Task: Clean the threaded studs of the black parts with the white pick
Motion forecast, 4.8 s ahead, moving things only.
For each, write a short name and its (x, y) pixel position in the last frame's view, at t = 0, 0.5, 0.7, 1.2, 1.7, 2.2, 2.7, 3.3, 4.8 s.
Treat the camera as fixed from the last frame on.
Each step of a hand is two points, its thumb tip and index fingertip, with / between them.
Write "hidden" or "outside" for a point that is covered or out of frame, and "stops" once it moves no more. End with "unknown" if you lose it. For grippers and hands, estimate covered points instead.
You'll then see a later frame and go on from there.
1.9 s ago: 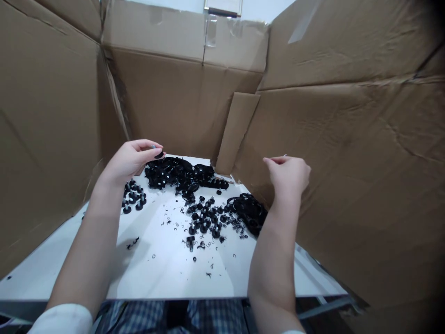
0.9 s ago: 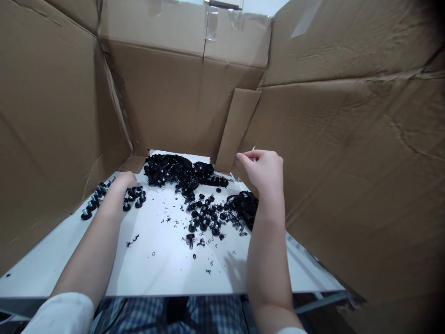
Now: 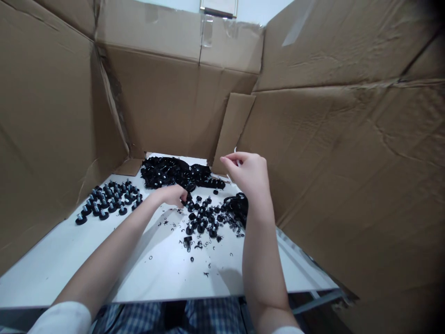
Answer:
white floss pick: (236, 155) (206, 155) (208, 155) (211, 170) (212, 157) (263, 147) (217, 157) (251, 139) (233, 174)
black part with threaded stud: (187, 198) (187, 169) (186, 170) (196, 187) (182, 161) (193, 158) (199, 172) (201, 168) (191, 165)
left hand: (187, 205)/(186, 202) (183, 176)/(184, 166) (183, 177)/(186, 171) (193, 190)/(197, 191) (181, 174)/(175, 164) (188, 153)/(192, 153) (204, 178)/(201, 167) (203, 176)/(200, 162) (194, 163)/(192, 161)
right hand: (224, 158)/(221, 163) (191, 176)/(189, 168) (194, 172)/(191, 172) (204, 185)/(206, 196) (206, 170)/(210, 175) (248, 147)/(244, 147) (206, 170)/(204, 177) (227, 158)/(246, 115) (205, 173)/(209, 169)

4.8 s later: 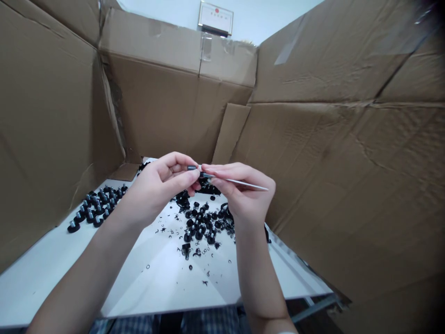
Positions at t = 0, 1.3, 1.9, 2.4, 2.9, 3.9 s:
white floss pick: (238, 182) (269, 173) (231, 181) (226, 163) (222, 160) (267, 155)
black part with threaded stud: (197, 173) (204, 172) (198, 172) (201, 183) (199, 165) (195, 163)
left hand: (199, 171)/(197, 169) (204, 176)/(205, 166) (199, 182)/(207, 169) (196, 186)/(208, 179) (196, 172)/(199, 160) (191, 156)/(190, 158)
right hand: (210, 180)/(216, 177) (244, 164)/(245, 162) (205, 173)/(203, 177) (208, 172)/(210, 179) (206, 165)/(212, 172) (265, 144)/(239, 154)

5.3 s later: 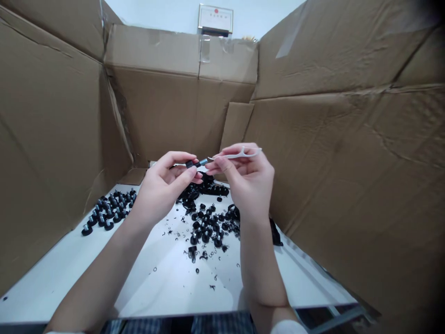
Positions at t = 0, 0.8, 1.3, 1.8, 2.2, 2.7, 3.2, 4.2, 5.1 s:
white floss pick: (236, 156) (236, 167) (239, 170) (238, 170) (237, 171) (238, 168) (229, 180) (275, 164) (231, 178)
black part with threaded stud: (195, 164) (200, 162) (202, 164) (204, 163) (205, 163) (205, 162) (202, 167) (194, 164) (207, 168)
left hand: (197, 168)/(195, 160) (202, 163)/(201, 158) (206, 165)/(205, 161) (206, 164)/(205, 161) (208, 165)/(205, 161) (210, 166)/(207, 157) (205, 170)/(202, 161) (194, 172)/(194, 160) (204, 162)/(207, 162)
right hand: (218, 154)/(225, 156) (215, 163)/(218, 166) (218, 166)/(222, 166) (219, 166)/(221, 170) (218, 166)/(219, 172) (219, 163)/(219, 167) (208, 173)/(206, 166) (256, 146)/(254, 156) (203, 174)/(204, 159)

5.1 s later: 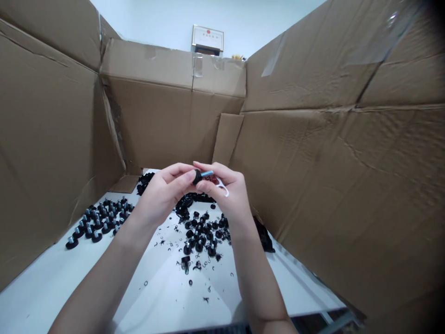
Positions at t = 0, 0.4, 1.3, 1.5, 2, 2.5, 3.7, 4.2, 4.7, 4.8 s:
white floss pick: (222, 186) (230, 185) (284, 172) (294, 170) (265, 169) (260, 174) (239, 175) (217, 188) (220, 181) (223, 181)
black part with threaded stud: (200, 176) (190, 165) (135, 162) (144, 159) (164, 169) (159, 172) hidden hidden hidden hidden
black part with threaded stud: hidden hidden hidden hidden hidden hidden hidden (203, 184) (203, 172) (203, 170)
left hand: (196, 170)/(200, 171) (193, 173)/(187, 165) (137, 161)/(140, 158) (137, 157)/(145, 151) (160, 171)/(166, 158) (159, 175)/(160, 170) (198, 221)/(198, 215) (206, 182)/(203, 183) (204, 173)/(206, 168) (204, 175)/(205, 166)
right hand: (195, 182)/(196, 167) (206, 169)/(206, 177) unknown

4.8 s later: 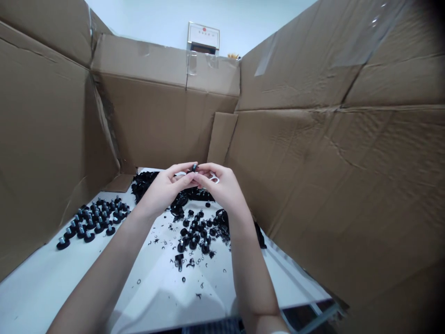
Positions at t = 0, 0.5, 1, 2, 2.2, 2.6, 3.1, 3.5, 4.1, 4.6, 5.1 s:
white floss pick: (214, 179) (210, 177) (218, 178) (234, 172) (223, 176) (217, 186) (212, 197) (220, 195) (234, 179) (222, 187) (228, 177)
black part with threaded stud: (195, 168) (190, 174) (194, 171) (188, 170) (185, 169) (188, 175) (188, 182) (190, 183) (193, 176) (192, 178) (189, 172)
left hand: (195, 173)/(197, 164) (197, 179)/(190, 164) (201, 178)/(191, 171) (192, 177)/(187, 164) (189, 175)/(185, 162) (191, 183)/(193, 169) (192, 183)/(193, 178) (191, 185)/(194, 179) (192, 181)/(192, 172) (193, 185)/(193, 172) (193, 180)/(189, 168)
right hand: (192, 175)/(193, 172) (189, 170)/(191, 172) (199, 164)/(197, 171) (217, 163)/(218, 155) (210, 167)/(208, 153) (198, 176)/(193, 175) (194, 188)/(191, 196) (199, 186)/(199, 195) (215, 167)/(212, 174) (195, 182)/(196, 178) (205, 167)/(206, 174)

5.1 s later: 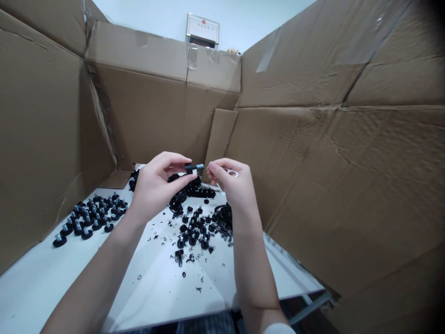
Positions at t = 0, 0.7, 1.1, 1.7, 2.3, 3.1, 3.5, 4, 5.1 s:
white floss pick: (232, 173) (235, 170) (217, 177) (236, 178) (269, 173) (214, 181) (211, 161) (244, 157) (210, 163)
black part with threaded stud: (192, 168) (178, 161) (196, 172) (184, 166) (176, 165) (191, 178) (191, 169) (191, 173) (191, 184)
left hand: (197, 176)/(192, 165) (181, 163)/(177, 159) (194, 166)/(194, 172) (189, 173)/(182, 163) (175, 170)/(169, 160) (189, 163)/(193, 181) (189, 161)/(188, 170) (195, 180)/(185, 173) (192, 177)/(189, 179)
right hand: (209, 163)/(209, 171) (217, 160)/(218, 167) (194, 174)/(192, 164) (219, 158)/(213, 164) (258, 151)/(252, 155) (190, 182)/(189, 161) (194, 168)/(193, 173) (224, 159)/(219, 165) (199, 172)/(195, 175)

